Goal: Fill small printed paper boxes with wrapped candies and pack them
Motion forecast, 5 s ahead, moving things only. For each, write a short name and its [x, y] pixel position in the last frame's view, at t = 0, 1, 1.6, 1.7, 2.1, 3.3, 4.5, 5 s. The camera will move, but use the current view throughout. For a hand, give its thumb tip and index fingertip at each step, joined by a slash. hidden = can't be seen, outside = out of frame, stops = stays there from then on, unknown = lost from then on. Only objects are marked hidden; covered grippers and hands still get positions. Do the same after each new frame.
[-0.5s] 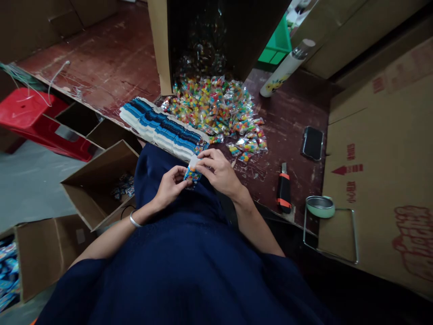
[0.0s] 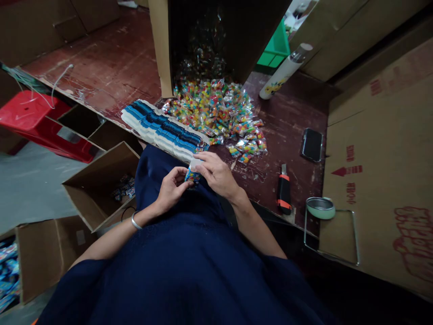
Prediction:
small blue printed paper box: [192, 176] [191, 178] [143, 162] hidden hidden hidden hidden hidden
small blue printed paper box: [202, 147] [202, 147] [202, 152] [202, 152] [203, 151] [194, 187] [191, 182] [188, 181]
left hand: [195, 183]/[188, 174] [194, 181]/[187, 164] [149, 170]/[153, 161] [141, 168]/[141, 156] [183, 168]/[179, 169] [192, 201]/[201, 189] [193, 181]/[190, 169] [190, 180]/[184, 164]
right hand: [195, 165]/[193, 173] [191, 166]/[195, 168] [194, 167]/[199, 152] [195, 166]/[198, 153] [205, 161]/[202, 164] [196, 193]/[198, 188] [194, 169]/[195, 171] [190, 167]/[195, 168]

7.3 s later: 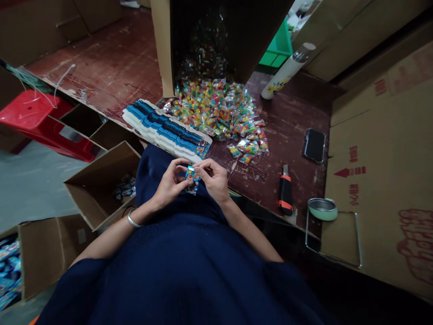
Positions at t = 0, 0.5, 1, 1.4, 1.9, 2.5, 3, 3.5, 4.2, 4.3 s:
small blue printed paper box: [203, 149] [203, 149] [203, 149] [203, 149] [204, 152] [188, 164] [183, 183] [188, 171] [191, 178] [190, 178]
left hand: [196, 181]/[188, 163] [191, 181]/[189, 166] [154, 167]/[153, 158] [187, 181]/[185, 177] [189, 179]/[186, 178] [180, 160]/[185, 169] [188, 181]/[192, 177] [189, 173]/[179, 157] [190, 176]/[183, 167] [189, 175]/[182, 166]
right hand: [194, 168]/[197, 170] [196, 164]/[192, 170] [199, 163]/[199, 156] [194, 168]/[198, 153] [194, 166]/[197, 160] [193, 181]/[189, 185] [186, 183]/[193, 175] [191, 169]/[193, 167] [193, 168]/[196, 163] [190, 171]/[195, 160]

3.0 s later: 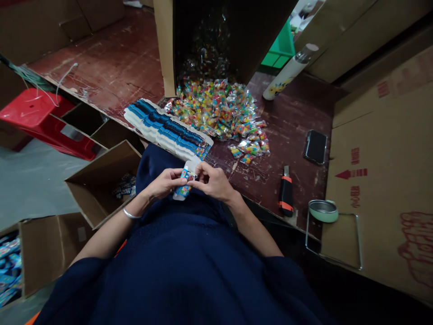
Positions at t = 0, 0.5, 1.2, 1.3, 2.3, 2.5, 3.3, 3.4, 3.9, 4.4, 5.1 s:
small blue printed paper box: [185, 182] [189, 171] [192, 178] [192, 178] [183, 177] [186, 178] [188, 198] [187, 201] [181, 175] [192, 179] [197, 178]
clear packet of colorful candies: hidden hidden hidden hidden hidden hidden hidden hidden [227, 164] [216, 154] hidden
small bunch of wrapped candies: [250, 149] [250, 149] [250, 149] [250, 149] [250, 149] [250, 149] [250, 147] [245, 146] [226, 153] [233, 148] [233, 148]
left hand: [189, 180]/[192, 177] [189, 173]/[180, 157] [191, 176]/[184, 166] [189, 175]/[183, 166] [188, 175]/[180, 163] [189, 176]/[183, 164] [176, 199]/[186, 187] [174, 200]/[181, 194] [174, 178]/[173, 177] [193, 178]/[190, 174] [196, 179]/[191, 171]
right hand: [186, 183]/[193, 175] [192, 169]/[194, 167] [194, 168]/[197, 163] [191, 170]/[196, 160] [189, 166]/[194, 167] [190, 165]/[195, 166] [260, 135]/[266, 133] [250, 137]/[257, 134] [227, 146]/[230, 139] [215, 152]/[212, 152] [196, 166]/[196, 166]

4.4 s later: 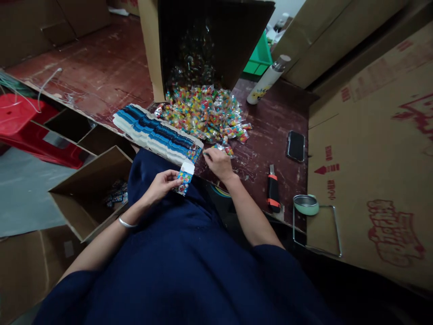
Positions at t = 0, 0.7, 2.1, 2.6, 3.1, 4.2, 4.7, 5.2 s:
small blue printed paper box: [194, 153] [194, 153] [194, 153] [194, 153] [194, 153] [205, 160] [203, 160] [187, 187]
left hand: [186, 181]/[182, 177] [188, 181]/[183, 174] [179, 178]/[179, 169] [150, 168]/[151, 154] [180, 181]/[181, 177] [173, 159]/[173, 150] [187, 171]/[188, 176] [187, 184]/[195, 174]
right hand: [207, 154]/[203, 154] [188, 168]/[188, 169] [192, 175]/[192, 168] [196, 165]/[199, 155] [189, 167]/[192, 159] [193, 163]/[197, 142] [207, 173]/[203, 171] [187, 193]/[189, 179]

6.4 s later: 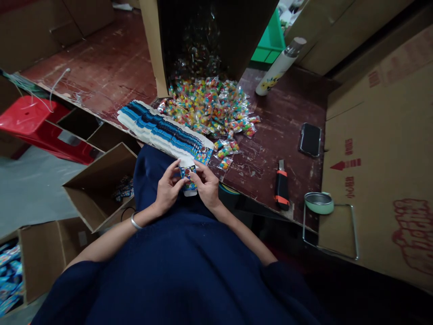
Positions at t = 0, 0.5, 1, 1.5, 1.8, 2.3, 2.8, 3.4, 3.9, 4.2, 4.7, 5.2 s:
small blue printed paper box: [189, 178] [187, 183] [188, 183] [189, 189] [180, 195] [184, 181] [191, 178] [190, 181] [189, 187] hidden hidden hidden
small blue printed paper box: [204, 155] [204, 155] [204, 155] [204, 155] [204, 155] [204, 155] [204, 155] [204, 155] [204, 155] [204, 155] [204, 157] [184, 169]
left hand: [189, 179]/[180, 160] [189, 180]/[180, 169] [188, 183]/[185, 167] [191, 185]/[189, 173] [180, 191]/[180, 178] [184, 186]/[182, 178] [193, 183]/[186, 164] [193, 186]/[186, 169] [192, 187]/[189, 175] unknown
right hand: [190, 173]/[192, 162] [190, 171]/[193, 168] [187, 169]/[193, 174] [193, 171]/[195, 179] [218, 165]/[221, 161] [220, 161]/[221, 162] [195, 172]/[195, 164] [191, 172]/[195, 172] [194, 172]/[195, 181] [216, 156]/[221, 147] [200, 171]/[203, 156] [190, 189]/[185, 189]

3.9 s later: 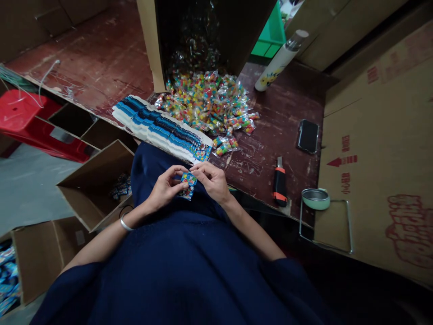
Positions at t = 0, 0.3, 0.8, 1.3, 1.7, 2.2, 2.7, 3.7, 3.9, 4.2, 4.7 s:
small blue printed paper box: [203, 153] [203, 153] [203, 155] [183, 168] [184, 185] [187, 177] [191, 182] [188, 185] [186, 186] [174, 192] [193, 181]
clear packet of colorful candies: [223, 149] [223, 149] [221, 150] [221, 150] [221, 150] [221, 150] [221, 150] [221, 150] [221, 151] [218, 151] [202, 171]
right hand: [193, 170]/[194, 179] [215, 153]/[220, 144] [199, 168]/[202, 154] [189, 188]/[184, 188] [182, 189]/[188, 178] [193, 170]/[193, 169] [195, 170]/[197, 170] [197, 169]/[194, 170] [216, 153]/[219, 151] [219, 154]/[218, 156] [202, 166]/[204, 171]

